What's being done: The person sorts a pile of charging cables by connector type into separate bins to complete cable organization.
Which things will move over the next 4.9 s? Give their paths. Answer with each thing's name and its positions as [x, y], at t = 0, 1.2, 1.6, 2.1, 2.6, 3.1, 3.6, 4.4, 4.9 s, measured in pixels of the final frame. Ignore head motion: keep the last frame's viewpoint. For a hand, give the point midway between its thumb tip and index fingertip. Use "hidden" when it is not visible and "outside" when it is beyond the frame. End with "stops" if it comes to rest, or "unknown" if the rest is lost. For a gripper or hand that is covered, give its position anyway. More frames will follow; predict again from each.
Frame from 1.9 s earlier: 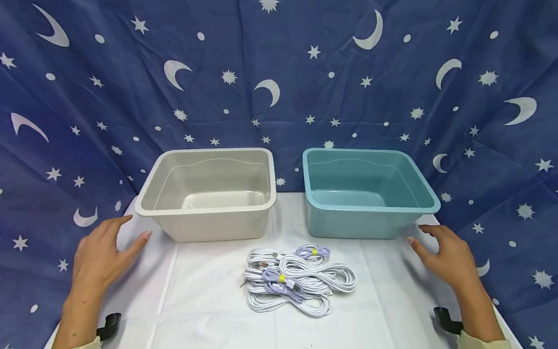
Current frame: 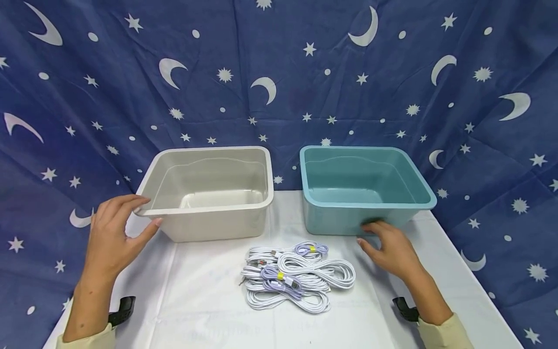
small purple coiled cable with yellow tie: [311, 250] [311, 250] [311, 250] [311, 250] [311, 249] [311, 246] [308, 244] [302, 238] [288, 226]
left hand: [154, 211] [168, 213] stops
right hand: [359, 235] [322, 239] [314, 240] [309, 245] [309, 249] [308, 244] [306, 244] [300, 238] [289, 227]

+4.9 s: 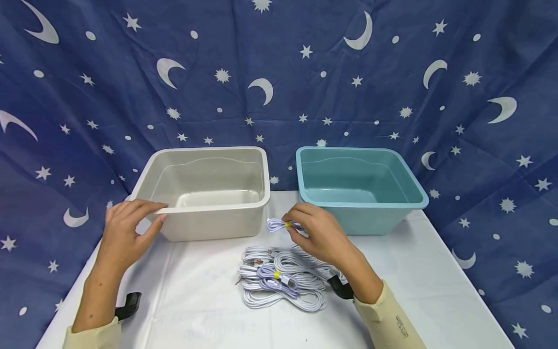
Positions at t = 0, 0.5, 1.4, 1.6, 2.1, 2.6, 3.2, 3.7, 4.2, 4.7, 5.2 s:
small purple coiled cable with yellow tie: [285, 225] [271, 210] [248, 192] [245, 191] [243, 196] [241, 201] stops
right hand: [285, 226] [271, 212] [248, 193] [246, 192] [243, 191] [252, 201] [265, 218] [268, 233] [268, 245] [272, 256] [276, 270]

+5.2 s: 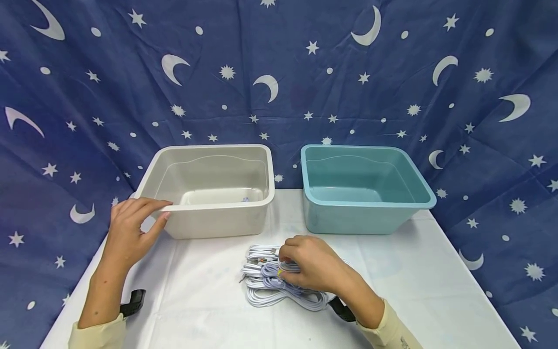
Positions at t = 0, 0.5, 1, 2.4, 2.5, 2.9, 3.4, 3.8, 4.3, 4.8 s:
purple coiled cable with yellow tie: [280, 272] [281, 273] [280, 273] [278, 260] [278, 258] [278, 251] [275, 238] [270, 225] [264, 210] [259, 200]
right hand: [280, 269] [281, 275] [283, 275] [280, 258] [280, 256] [276, 249] [274, 236] [269, 224] [263, 211] [257, 200]

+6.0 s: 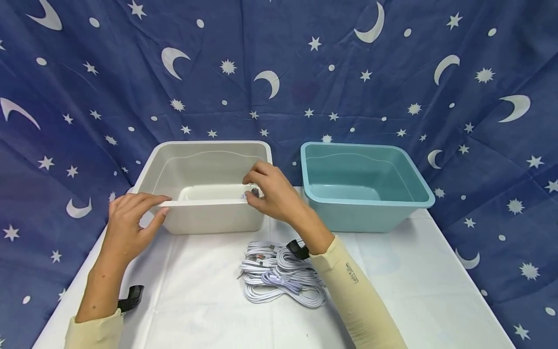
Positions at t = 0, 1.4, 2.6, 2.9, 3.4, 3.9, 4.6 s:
right hand: [245, 188] [262, 210] [268, 240] [267, 248] [268, 271] [280, 285] [284, 278]

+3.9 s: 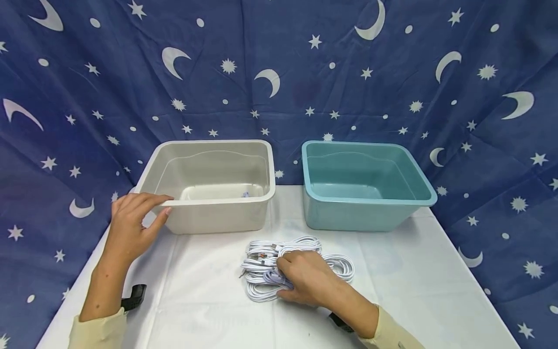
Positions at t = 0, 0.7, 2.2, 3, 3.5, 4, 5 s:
purple coiled cable: [282, 280] [281, 279] [279, 275] [276, 269] [274, 259] [272, 240] [262, 203]
right hand: [281, 284] [285, 277] [284, 269] [277, 266] [275, 255] [275, 237] [264, 202]

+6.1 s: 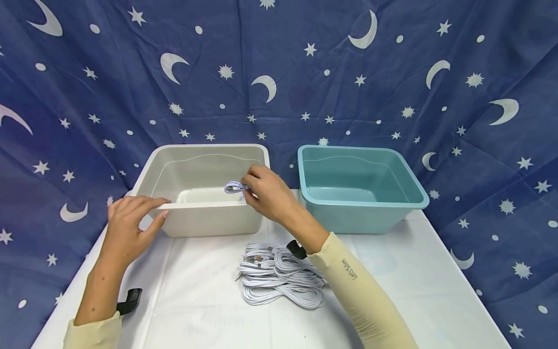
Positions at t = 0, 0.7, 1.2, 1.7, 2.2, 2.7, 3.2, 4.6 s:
left hand: [168, 208] [169, 208] [167, 208] [168, 206] [182, 203] [215, 199] [246, 195] [314, 203]
right hand: [244, 188] [249, 190] [259, 193] [269, 204] [282, 217] [292, 228] [302, 241] [306, 265]

